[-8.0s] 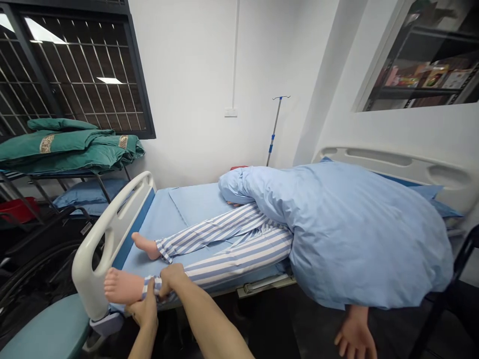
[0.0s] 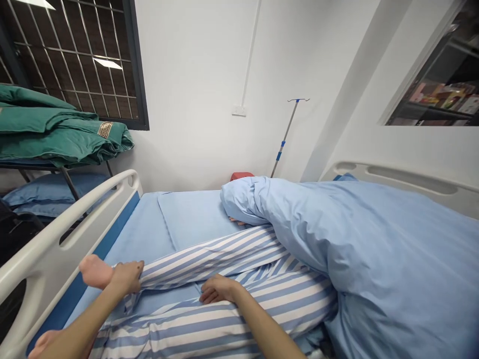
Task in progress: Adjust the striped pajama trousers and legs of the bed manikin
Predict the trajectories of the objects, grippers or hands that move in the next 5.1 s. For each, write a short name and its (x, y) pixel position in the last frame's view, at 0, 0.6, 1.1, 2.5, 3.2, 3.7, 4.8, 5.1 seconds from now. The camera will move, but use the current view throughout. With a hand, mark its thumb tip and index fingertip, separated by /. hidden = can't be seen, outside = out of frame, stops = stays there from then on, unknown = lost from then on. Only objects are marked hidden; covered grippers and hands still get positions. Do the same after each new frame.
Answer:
manikin leg in striped pajamas: (202, 261) (242, 219) (219, 228) (222, 232) (229, 235) (237, 223) (206, 246) (204, 248)
left hand: (134, 283)/(141, 271) (205, 262)/(200, 250) (158, 257)/(160, 245) (152, 259)/(161, 240) (176, 277)/(180, 251) (192, 265)/(190, 246) (140, 260)/(148, 250) (141, 262)/(150, 253)
right hand: (204, 286)/(205, 288) (258, 216)/(256, 213) (235, 229)/(233, 227) (234, 229)/(232, 229) (245, 227)/(243, 224) (254, 216)/(251, 212) (207, 259)/(207, 258) (207, 259)/(207, 259)

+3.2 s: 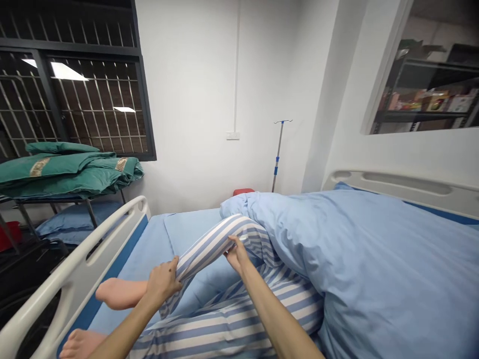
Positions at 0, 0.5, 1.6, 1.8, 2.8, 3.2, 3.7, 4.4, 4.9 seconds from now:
manikin leg in striped pajamas: (213, 331) (213, 331) (213, 331) (213, 331) (213, 331) (213, 331) (202, 329) (213, 352) (231, 338)
manikin leg in striped pajamas: (213, 242) (221, 231) (201, 253) (199, 255) (201, 249) (199, 253) (191, 279) stops
left hand: (175, 281)/(178, 260) (188, 273)/(188, 257) (148, 274)/(155, 265) (149, 277)/(156, 269) (152, 281)/(155, 270) (145, 284)/(151, 272) outside/(156, 325) outside/(142, 338) outside/(152, 330)
right hand: (229, 237)/(229, 235) (236, 227)/(235, 225) (205, 271)/(205, 271) (205, 271)/(206, 272) (206, 269)/(208, 270) (205, 271)/(207, 273) (205, 275)/(208, 275) outside outside/(244, 353)

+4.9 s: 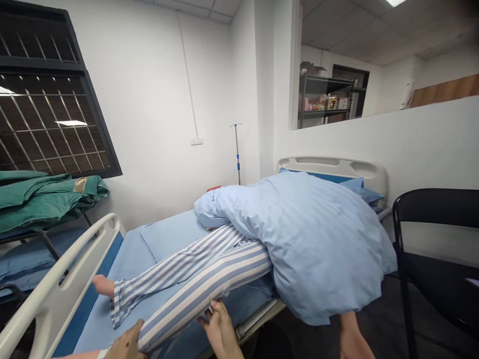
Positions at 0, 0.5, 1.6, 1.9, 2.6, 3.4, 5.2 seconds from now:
manikin leg in striped pajamas: (201, 289) (218, 259) (191, 283) (188, 289) (203, 265) (200, 275) (203, 277)
left hand: (135, 351)/(142, 319) (183, 314)/(185, 303) (115, 318)/(132, 292) (115, 327)/(130, 303) (164, 315)/(167, 294) (155, 321)/(161, 298) unknown
right hand: (214, 302)/(212, 297) (222, 277)/(226, 256) (210, 299)/(208, 297) (208, 303)/(204, 304) (216, 274)/(217, 263) (213, 285)/(214, 276) (204, 287)/(210, 275)

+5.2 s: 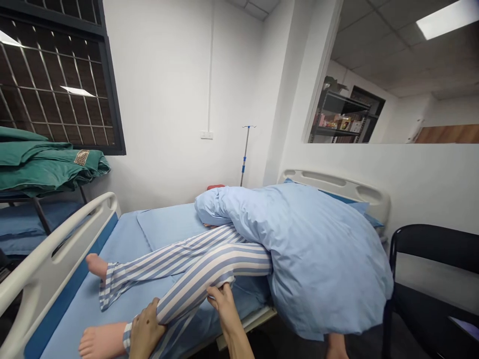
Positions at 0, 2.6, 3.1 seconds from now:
manikin leg in striped pajamas: (206, 274) (191, 301) (187, 290)
manikin leg in striped pajamas: (166, 260) (166, 260) (169, 248)
right hand: (209, 286)/(213, 274) (171, 337)/(164, 336) (87, 274)/(98, 254)

